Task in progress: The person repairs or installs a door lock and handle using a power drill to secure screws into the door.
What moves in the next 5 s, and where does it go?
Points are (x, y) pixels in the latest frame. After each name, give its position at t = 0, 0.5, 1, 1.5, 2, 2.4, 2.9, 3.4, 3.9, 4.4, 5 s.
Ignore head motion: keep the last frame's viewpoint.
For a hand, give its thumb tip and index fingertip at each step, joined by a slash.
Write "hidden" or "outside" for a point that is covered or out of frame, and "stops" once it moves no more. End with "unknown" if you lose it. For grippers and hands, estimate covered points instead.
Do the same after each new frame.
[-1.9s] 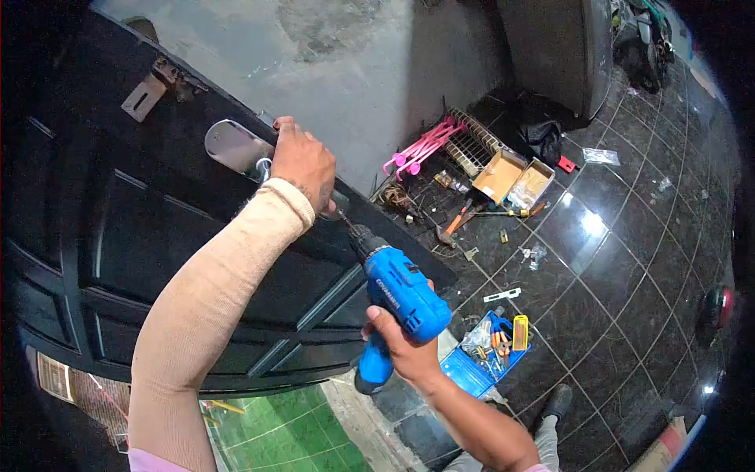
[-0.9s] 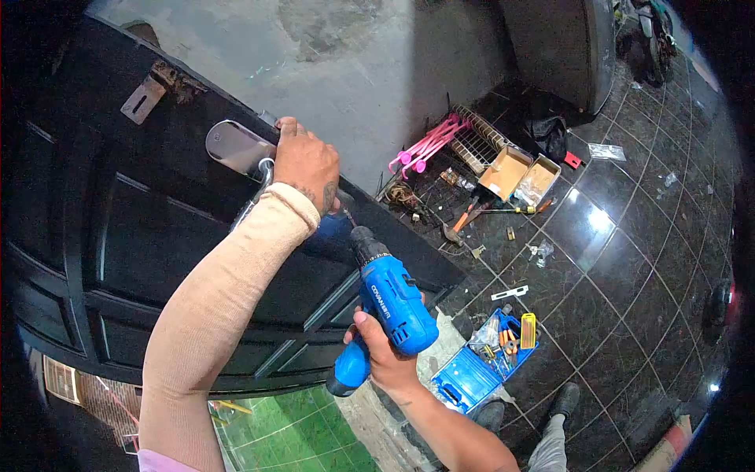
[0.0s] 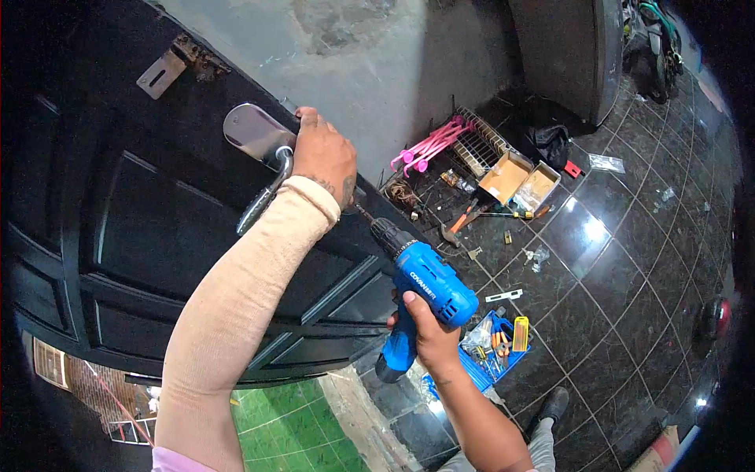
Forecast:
blue cordless drill: (428, 283) (428, 286) (426, 287) (428, 281) (448, 303) (469, 342) (477, 364) (465, 380) (453, 386) (461, 366) (481, 361)
small metal screw: hidden hidden hidden (350, 206) (359, 208) (377, 244) (387, 265) (387, 271) (388, 275) (389, 252) (416, 242)
left hand: (339, 191)/(328, 149) (340, 194)/(328, 152) (344, 184)/(337, 159) (343, 207)/(357, 206) (357, 211)/(363, 211) (376, 253)/(384, 250) (384, 273)/(392, 269) (384, 279)/(393, 275) (384, 280)/(395, 282) (375, 270)/(392, 263) (333, 205)/(349, 173)
right hand: (407, 293)/(408, 286) (401, 302)/(418, 282) (397, 304)/(416, 286) (399, 301)/(419, 282) (418, 321)/(442, 293) (441, 378)/(471, 331) (456, 395)/(472, 363) (435, 411)/(470, 368) (424, 399)/(465, 373) (424, 378)/(462, 350) (446, 371)/(481, 345)

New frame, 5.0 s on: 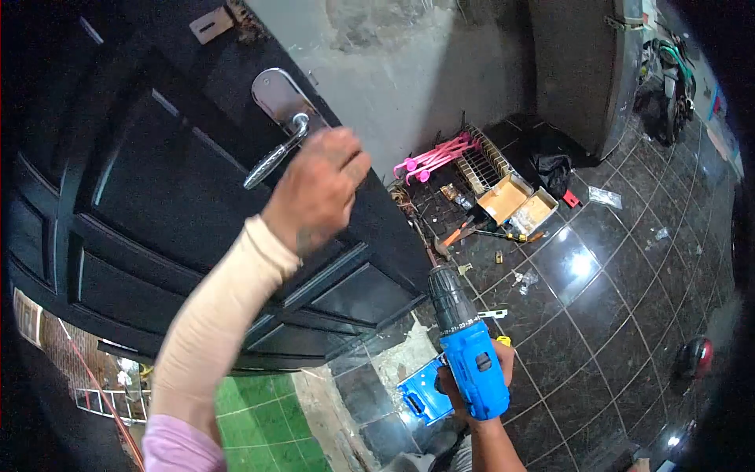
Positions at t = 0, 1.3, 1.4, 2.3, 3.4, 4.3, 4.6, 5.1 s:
blue cordless drill: (473, 363) (411, 302) (409, 299) (407, 288) (403, 283) (410, 271) stops
small metal screw: (421, 237) (370, 199) (370, 198) (368, 197) (371, 199) hidden hidden hidden
left hand: (348, 185)/(370, 156) (335, 184)/(363, 160) (336, 183)/(362, 160) (340, 183)/(352, 165) (337, 187)/(357, 163) (338, 187)/(364, 160) (337, 186)/(359, 161) (348, 175)/(350, 165)
right hand: (436, 371)/(474, 348) (393, 314)/(417, 291) (394, 311)/(419, 287) (392, 304)/(418, 277) (390, 304)/(415, 273) (397, 294)/(421, 266) stops

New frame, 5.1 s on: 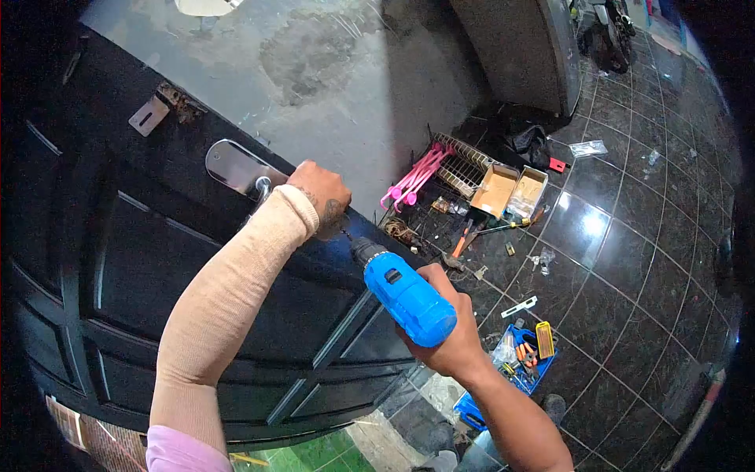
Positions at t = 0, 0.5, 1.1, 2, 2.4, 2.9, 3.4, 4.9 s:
blue cordless drill: (405, 295) (396, 301) (431, 291) (432, 283) (430, 289) (416, 300) (403, 307) (509, 343)
left hand: (322, 221)/(322, 210) (317, 233)/(328, 210) (319, 231)/(331, 210) (326, 232)/(329, 207) (331, 230)/(329, 209) (334, 230)/(329, 208) (334, 231)/(331, 206) (345, 255)/(357, 257)
right hand: (399, 319)/(414, 285) (393, 330)/(407, 291) (414, 308)/(418, 290) (419, 298)/(413, 289) (411, 308)/(413, 294) (391, 324)/(415, 293) (385, 329)/(410, 296) (488, 361)/(509, 338)

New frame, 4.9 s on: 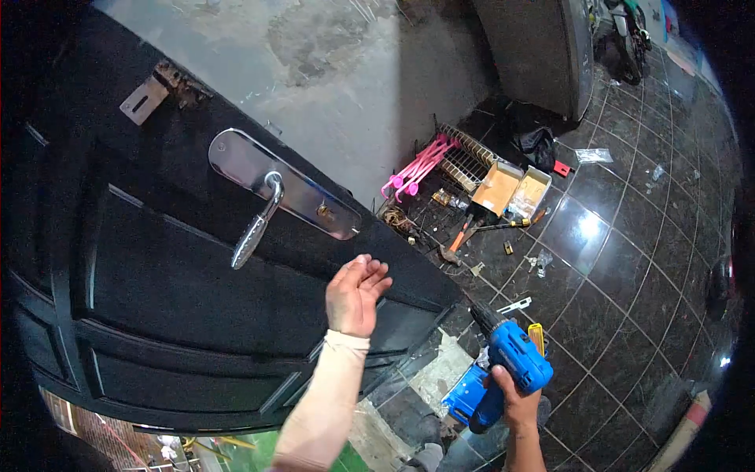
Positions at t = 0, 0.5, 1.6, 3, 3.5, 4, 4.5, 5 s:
blue cordless drill: (513, 355) (514, 376) (474, 346) (433, 338) (425, 330) (422, 325) stops
small metal screw: (356, 231) (359, 227) (379, 250) (361, 239) stops
left hand: (356, 258)/(368, 260) (350, 232)/(360, 230) (373, 256)/(384, 248) (332, 212)/(316, 180) (338, 222)/(317, 201) (338, 224)/(315, 204) (341, 226)/(318, 206) (340, 228)/(317, 212)
right hand: (493, 371)/(513, 350) (496, 392)/(506, 376) (441, 374)/(458, 350) (401, 359)/(436, 325) (394, 349)/(429, 315) (394, 345)/(417, 315) (392, 344)/(417, 313) (392, 343)/(425, 311)

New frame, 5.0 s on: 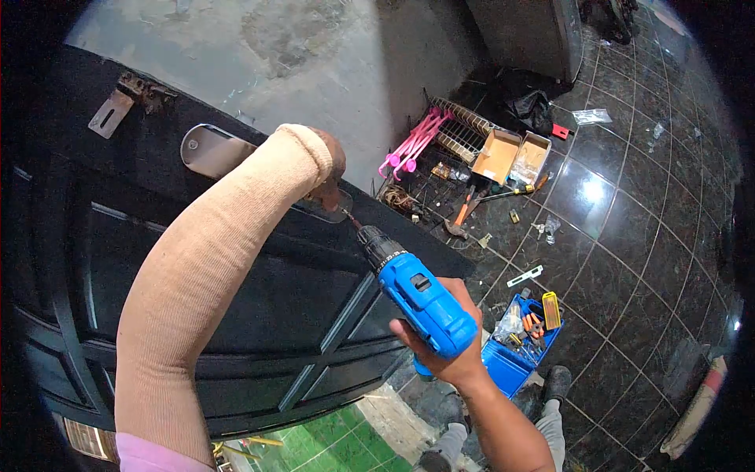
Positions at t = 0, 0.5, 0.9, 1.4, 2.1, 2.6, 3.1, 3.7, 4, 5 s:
blue cordless drill: (421, 301) (420, 299) (420, 298) (421, 297) (425, 295) (438, 290) (432, 289) (437, 285) stops
right hand: (392, 325)/(424, 287) (391, 323)/(422, 286) (393, 323)/(420, 287) (392, 320)/(425, 286) (395, 321)/(426, 286) (405, 315)/(428, 286) (400, 310)/(422, 284) (406, 309)/(424, 283) (410, 310)/(425, 283) (414, 320)/(429, 294)

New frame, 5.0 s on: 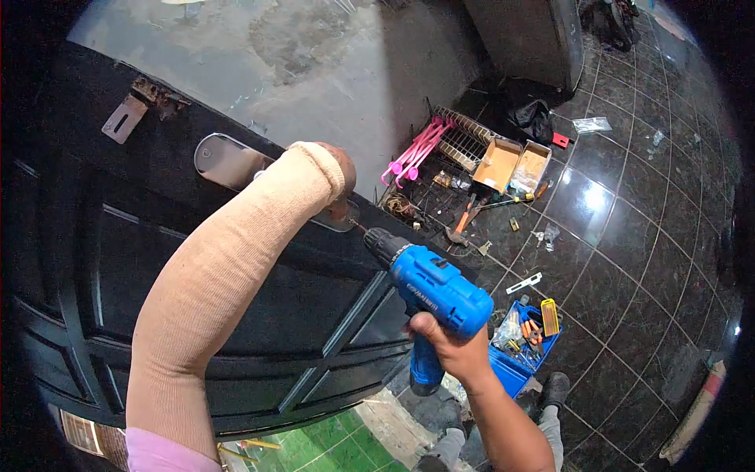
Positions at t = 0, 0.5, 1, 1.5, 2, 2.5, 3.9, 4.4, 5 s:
blue cordless drill: (434, 289) (439, 289) (439, 283) (437, 292) (491, 340) (529, 347) (551, 361) (560, 376) (550, 365)
small metal screw: (352, 221) (352, 221) hidden hidden hidden hidden (349, 220) (349, 211) (393, 242)
left hand: (337, 214)/(318, 195) (334, 214)/(337, 186) (328, 210)/(355, 218) (329, 213)/(354, 218) (345, 218)/(363, 217) (347, 219)/(363, 213) (340, 230)/(352, 228) (342, 217)/(349, 217) (386, 250)/(388, 255)
right hand: (410, 318)/(425, 295) (421, 308)/(418, 292) (425, 300)/(416, 286) (412, 317)/(426, 294) (480, 356)/(475, 341) (520, 362)/(514, 344) (545, 375)/(544, 362) (555, 388)/(551, 377) (541, 391)/(531, 367)

